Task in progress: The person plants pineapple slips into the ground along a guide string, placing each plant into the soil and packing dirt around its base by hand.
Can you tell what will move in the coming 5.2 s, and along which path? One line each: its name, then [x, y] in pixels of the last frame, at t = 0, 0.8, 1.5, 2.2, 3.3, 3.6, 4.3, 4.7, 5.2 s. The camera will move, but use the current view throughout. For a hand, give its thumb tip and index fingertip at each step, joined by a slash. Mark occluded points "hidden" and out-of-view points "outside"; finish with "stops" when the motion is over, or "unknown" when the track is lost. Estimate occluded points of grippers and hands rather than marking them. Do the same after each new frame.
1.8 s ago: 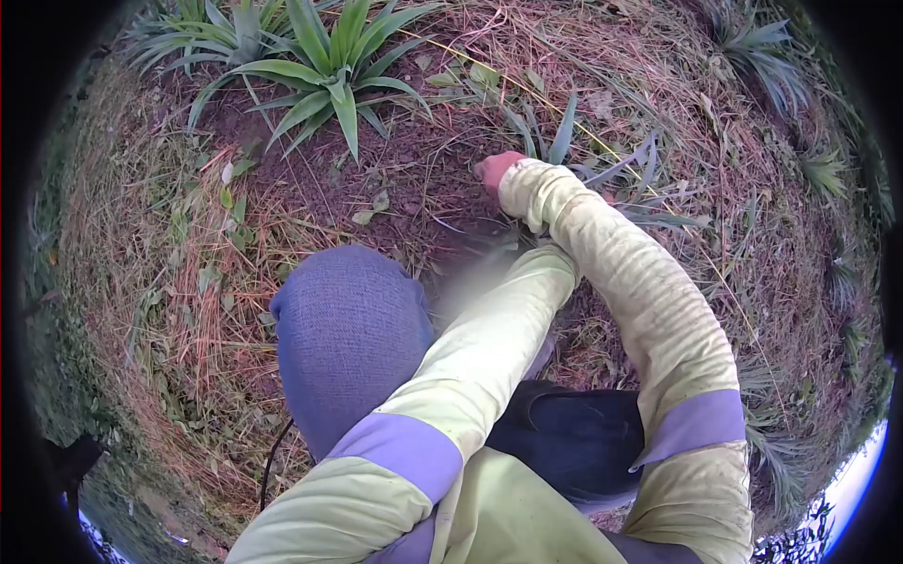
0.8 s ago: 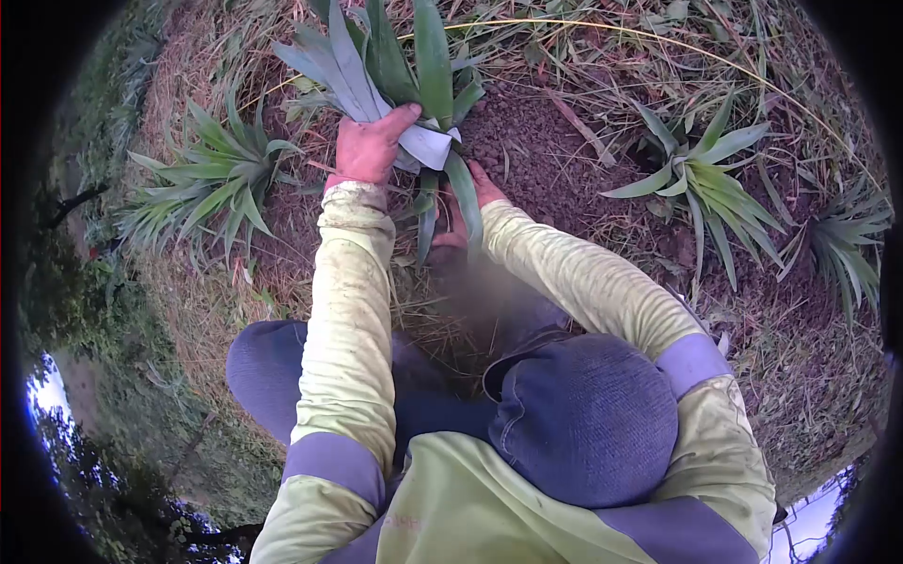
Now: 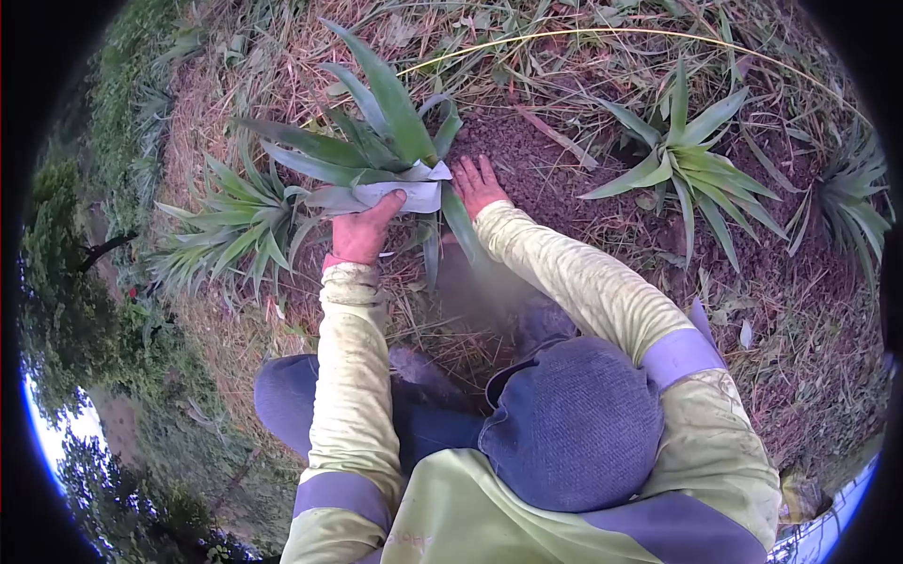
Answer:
large dark green pineapple slip: [402, 172] [420, 171] stops
small light green pineapple slip: [673, 155] [673, 155] [677, 150] [685, 154] [684, 123] [675, 120] [668, 127] [663, 122] [675, 122]
left hand: [400, 192]/[391, 175] [277, 244]/[274, 225] [561, 210]/[538, 168] [623, 175]/[615, 129] [705, 151]/[705, 127] [701, 152]/[698, 133] [689, 145]/[683, 126] [681, 144]/[675, 126] [695, 150]/[688, 130]
right hand: [448, 239]/[452, 175] [604, 298]/[611, 280] [723, 163]/[727, 154] [741, 168]/[742, 164] [751, 200]/[781, 208] [698, 164]/[717, 150] [707, 202]/[736, 197] [766, 137]/[791, 151] [677, 217]/[717, 207]

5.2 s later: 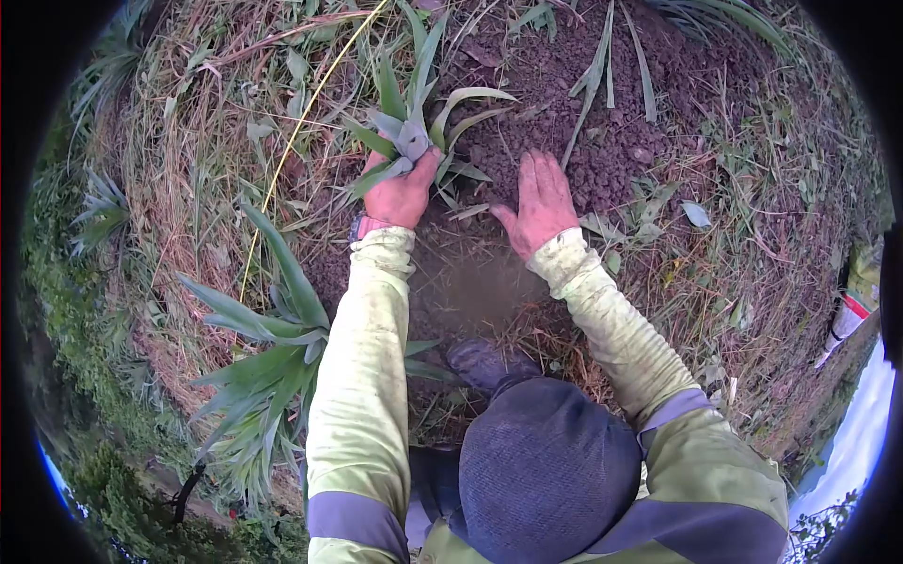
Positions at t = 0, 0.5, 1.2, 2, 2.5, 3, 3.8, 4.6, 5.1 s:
small light green pineapple slip: [409, 138] [418, 144] [437, 151] [439, 154] [431, 161] [440, 162] [431, 176] hidden hidden
left hand: [439, 148]/[420, 134] [449, 163]/[430, 133] [364, 212]/[321, 207] [445, 219]/[399, 188] [443, 215]/[414, 190] [451, 193]/[438, 171] [416, 374]/[402, 329] [234, 463]/[217, 451] [339, 442]/[323, 426]
right hand: [500, 209]/[528, 157] [464, 225]/[495, 154] [442, 163]/[445, 129] [437, 169]/[441, 152] [432, 174]/[439, 146] [495, 170]/[486, 119] [520, 277]/[538, 242] [184, 297]/[189, 280] [206, 279]/[211, 267]

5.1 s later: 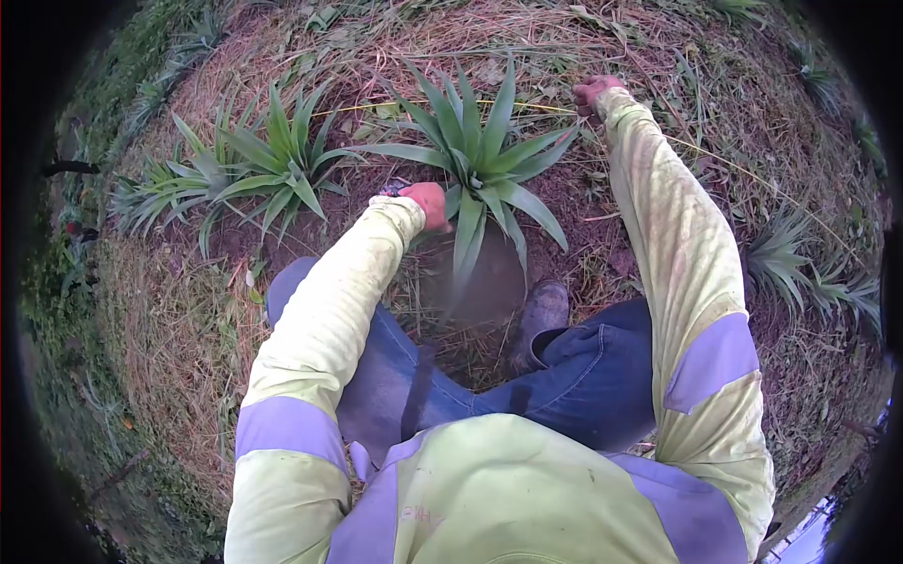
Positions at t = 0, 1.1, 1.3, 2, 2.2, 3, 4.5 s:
left hand: [446, 233]/[434, 213] [449, 173]/[436, 157] [442, 176]/[430, 157] [446, 181]/[433, 158] [448, 179]/[433, 158] [449, 181]/[437, 162] [429, 171]/[413, 157]
right hand: [569, 85]/[570, 87] [538, 80]/[538, 81] [542, 83]/[541, 83] [537, 82]/[538, 85] [537, 83]/[537, 84] [535, 83]/[535, 85] [530, 119]/[537, 108]

